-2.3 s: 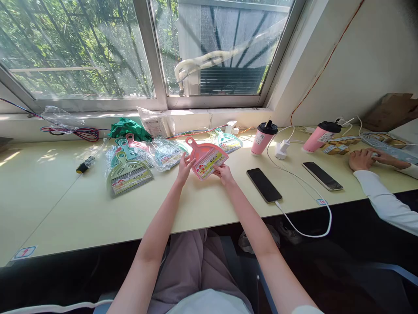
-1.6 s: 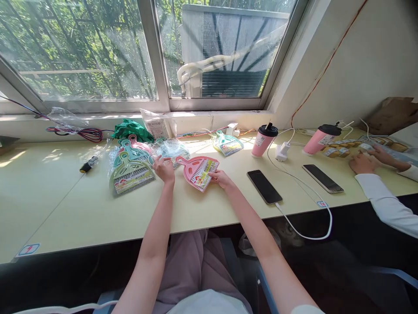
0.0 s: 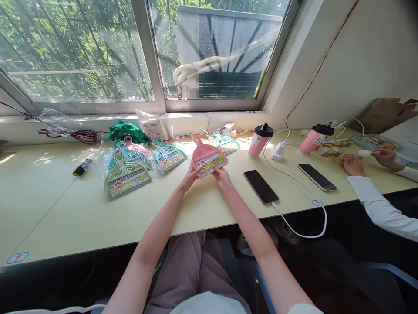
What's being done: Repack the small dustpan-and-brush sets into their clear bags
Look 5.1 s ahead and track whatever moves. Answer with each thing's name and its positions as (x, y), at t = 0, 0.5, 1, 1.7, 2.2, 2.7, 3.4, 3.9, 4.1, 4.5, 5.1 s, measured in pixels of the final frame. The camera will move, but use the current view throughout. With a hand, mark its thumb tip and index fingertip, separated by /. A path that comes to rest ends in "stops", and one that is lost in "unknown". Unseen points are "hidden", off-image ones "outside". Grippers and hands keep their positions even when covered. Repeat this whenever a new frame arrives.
left hand: (203, 166)/(199, 152) (198, 165)/(198, 157) (203, 173)/(199, 156) (209, 177)/(204, 157) (203, 171)/(197, 158) (199, 165)/(204, 159) (203, 168)/(200, 161) stops

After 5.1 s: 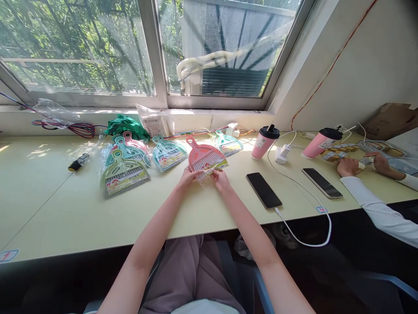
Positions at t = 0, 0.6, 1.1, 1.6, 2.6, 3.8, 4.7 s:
pink dustpan-and-brush set in clear bag: (206, 159) (206, 159) (206, 159) (208, 159) (191, 158) (200, 166) (208, 159)
left hand: (204, 171)/(201, 163) (206, 174)/(202, 162) (206, 173)/(203, 163) (207, 174)/(203, 163) (185, 170)/(185, 159) (195, 179)/(193, 160) unknown
right hand: (211, 169)/(213, 165) (205, 172)/(211, 166) (211, 167)/(213, 165) (214, 166)/(214, 165) (218, 164)/(216, 157) (215, 165)/(215, 161) (223, 163)/(220, 163)

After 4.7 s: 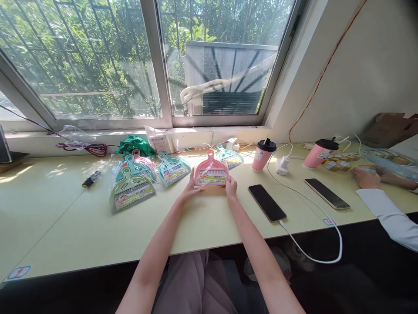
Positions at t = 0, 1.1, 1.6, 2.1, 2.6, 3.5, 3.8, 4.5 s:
pink dustpan-and-brush set in clear bag: (211, 173) (205, 175) (202, 175) (170, 171) (173, 177) stops
mint green dustpan-and-brush set in clear bag: (229, 157) (229, 157) (229, 157) (229, 157) (227, 157) (205, 178) (193, 172) (203, 174)
right hand: (226, 176)/(222, 175) (212, 180)/(218, 178) (215, 175)/(216, 181) (223, 179)/(225, 172) (221, 163)/(223, 161) (209, 190)/(208, 192) (212, 188)/(207, 185) (213, 181)/(215, 182)

